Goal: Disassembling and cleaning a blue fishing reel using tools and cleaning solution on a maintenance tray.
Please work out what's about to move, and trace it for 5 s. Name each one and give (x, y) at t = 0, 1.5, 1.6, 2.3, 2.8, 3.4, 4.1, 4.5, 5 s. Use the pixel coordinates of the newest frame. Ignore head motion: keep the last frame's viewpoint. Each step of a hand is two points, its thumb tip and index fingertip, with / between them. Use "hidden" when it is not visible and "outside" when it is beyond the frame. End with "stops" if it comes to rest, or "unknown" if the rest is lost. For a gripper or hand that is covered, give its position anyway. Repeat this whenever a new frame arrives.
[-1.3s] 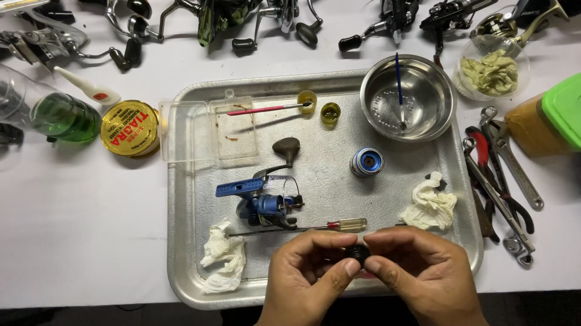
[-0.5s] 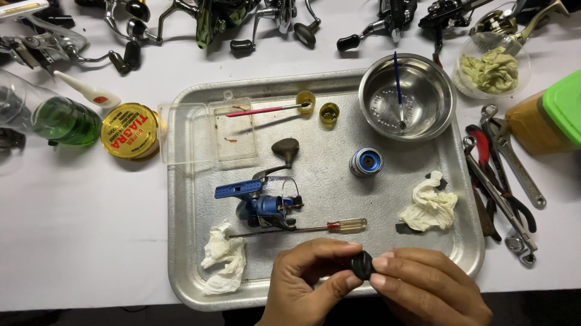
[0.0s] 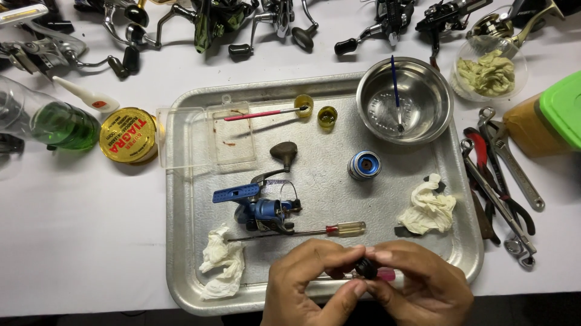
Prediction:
small black drag knob: (366, 268) (366, 280) (366, 282) (372, 279) (391, 284) (447, 217) (397, 162) (320, 152) (316, 148)
left hand: (363, 282)/(361, 249) (375, 299)/(360, 266) (377, 303)/(360, 272) (368, 284)/(371, 274) (380, 304)/(367, 298) (241, 234)/(219, 216) (229, 238)/(212, 228) (236, 241)/(222, 230) (238, 238)/(221, 227)
right hand: (372, 285)/(380, 254) (374, 291)/(375, 276) (373, 295)/(374, 281) (375, 301)/(372, 262) (382, 295)/(387, 273) (442, 228)/(447, 209) (388, 182)/(393, 155) (336, 146)/(337, 156) (401, 103)/(388, 96)

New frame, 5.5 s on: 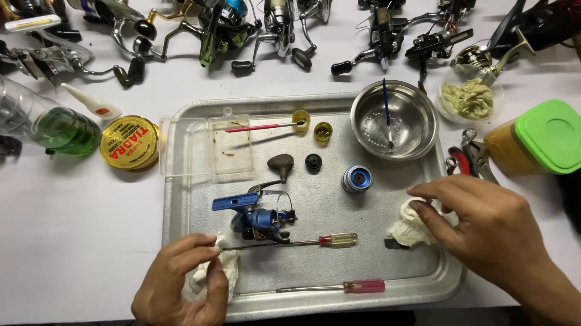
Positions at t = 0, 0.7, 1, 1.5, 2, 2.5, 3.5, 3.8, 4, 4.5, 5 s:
blue fishing reel body: (258, 218) (258, 218) (258, 218) (257, 219) (236, 223) stops
clear plastic bottle of green liquid: (35, 118) (35, 118) (35, 118) (35, 118) (35, 118) (35, 118) (347, 107) (357, 123) (356, 115) (345, 118) (320, 129)
blue bottle cap: hidden hidden hidden hidden hidden outside (389, 97) (402, 86) (406, 82) (470, 66) (484, 118)
left hand: (213, 258)/(217, 251) (193, 255)/(193, 251) (208, 253)/(206, 246) (250, 216)/(242, 211) (224, 226)/(215, 202) outside (349, 135)/(346, 72) (375, 141)/(365, 83) (378, 157)/(375, 89) (370, 155)/(368, 93) (339, 161)/(338, 111)
right hand: (413, 205)/(414, 197) (403, 249)/(404, 243) (392, 253)/(392, 248) (391, 255)/(392, 252) (389, 260)/(391, 252) (445, 237)/(436, 206) (446, 43)/(405, 75) (442, 39)/(465, 84) (450, 52)/(445, 81) (473, 84)/(484, 59) (447, 113)/(447, 105)

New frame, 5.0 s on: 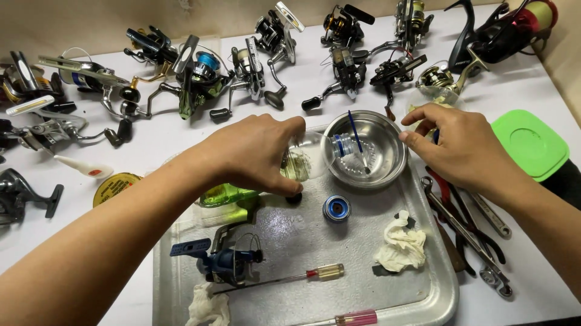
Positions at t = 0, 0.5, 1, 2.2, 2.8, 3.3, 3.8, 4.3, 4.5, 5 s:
clear plastic bottle of green liquid: (277, 168) (277, 170) (272, 172) (270, 173) (271, 173) (279, 169) (292, 175) (297, 183) (293, 168) (17, 114)
blue bottle cap: (436, 136) (428, 143) (423, 151) (423, 150) (422, 143) (421, 136) (381, 148) (378, 146) (359, 124) hidden
left hand: (300, 194)/(298, 146) (299, 200)/(298, 152) (294, 202)/(287, 157) (295, 202)/(288, 158) (295, 203)/(288, 159) (302, 200)/(301, 153) (307, 214)/(312, 155) (304, 232)/(307, 155) (298, 194)/(274, 139) (25, 66)/outside
right hand: (402, 135)/(404, 126) (396, 146)/(393, 135) (390, 152)/(392, 142) (390, 151)/(391, 141) (453, 129)/(412, 132) (416, 150)/(411, 129) (372, 179)/(376, 143) (396, 153)/(385, 112) (386, 103)/(378, 97) (414, 76)/(408, 73)

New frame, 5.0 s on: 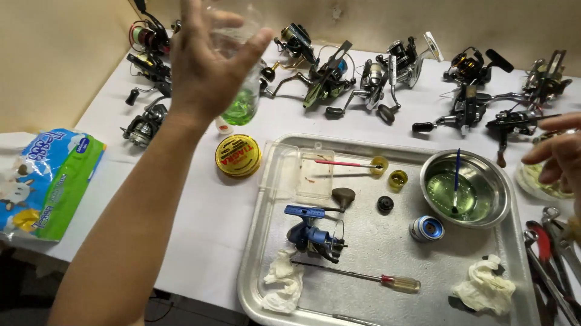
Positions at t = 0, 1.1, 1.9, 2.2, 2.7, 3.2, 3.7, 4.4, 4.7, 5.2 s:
small black drag knob: (385, 205) (385, 205) (382, 198) (389, 208) (426, 223) (418, 207) (328, 189) (296, 163) (388, 223) (407, 205)
blue fishing reel body: (312, 237) (312, 237) (312, 237) (312, 237) (312, 237) (312, 237) (312, 237) (283, 217) (287, 199) (288, 214)
clear plastic bottle of green liquid: (236, 65) (234, 83) stops
stainless steel bowl: (465, 188) (465, 188) (462, 203) (443, 216) (439, 213) stops
blue-handled paintbrush: (457, 179) (457, 179) (457, 179) (457, 179) (457, 179) (443, 209) (460, 203) (461, 206) (462, 211) (458, 211)
blue and silver reel spool: (427, 229) (427, 229) (425, 237) (411, 254) stops
left hand: (269, 33)/(224, 15) (361, 157)/(366, 151) (361, 190)/(365, 193) (388, 225)/(395, 203) (432, 240)/(436, 214) (420, 221)/(432, 195) (335, 197)/(328, 175) (299, 176)/(297, 154) (401, 236)/(397, 209) (410, 220)/(419, 193)
right hand: (557, 128)/(544, 124) (474, 236)/(479, 218) (465, 244)/(463, 238) (450, 260)/(441, 253) (421, 218)/(428, 210) (429, 217)/(433, 208) (447, 211)/(448, 200) (444, 212)/(445, 207) (444, 218)/(447, 212) (445, 218)/(441, 211)

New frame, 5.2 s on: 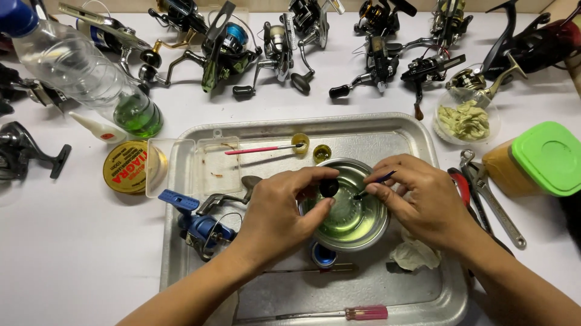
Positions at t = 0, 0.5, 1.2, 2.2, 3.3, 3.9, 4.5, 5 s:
small black drag knob: (329, 187) (327, 199) (338, 210) (340, 208) (340, 208) (340, 207) (337, 209) (342, 211)
blue-handled paintbrush: (379, 181) (386, 186) (384, 212) (371, 206) (399, 200) (396, 198) (394, 212) (396, 211)
left hand: (333, 203)/(336, 172) (336, 216)/(327, 191) (344, 225)/(339, 198) (345, 222)/(343, 195) (347, 224)/(345, 197) (345, 222)/(346, 194) (343, 223)/(346, 199) (348, 226)/(345, 198)
right hand: (370, 189)/(367, 182) (374, 190)/(367, 186) (369, 219)/(365, 214) (359, 215)/(360, 208) (384, 208)/(382, 202) (383, 201)/(381, 197) (370, 220)/(367, 214) (374, 217)/(373, 209)

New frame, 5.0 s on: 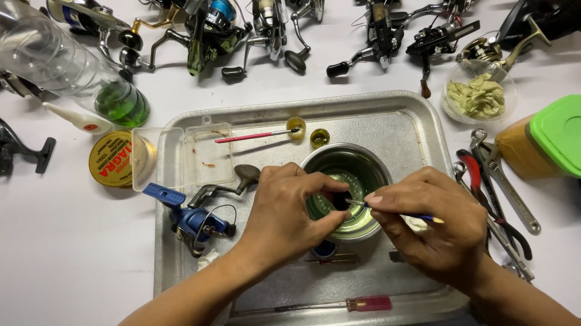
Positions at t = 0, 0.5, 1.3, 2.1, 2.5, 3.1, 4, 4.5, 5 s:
blue-handled paintbrush: (395, 211) (384, 187) (397, 204) (397, 214) (400, 211) (406, 191) (406, 201) (399, 199) (397, 204)
left hand: (347, 216)/(345, 186) (340, 209)/(328, 187) (349, 217)/(342, 188) (351, 218)/(347, 189) (351, 218)/(348, 190) (351, 214)/(349, 186) (344, 214)/(352, 188) (345, 211)/(351, 187) (344, 217)/(347, 194)
right hand: (374, 208)/(373, 199) (371, 193)/(375, 183) (376, 201)/(383, 197) (375, 213)/(384, 206) (380, 209)/(387, 203) (387, 188)/(397, 188) (385, 203)/(395, 194) (376, 197)/(385, 192) (375, 204)/(379, 195)

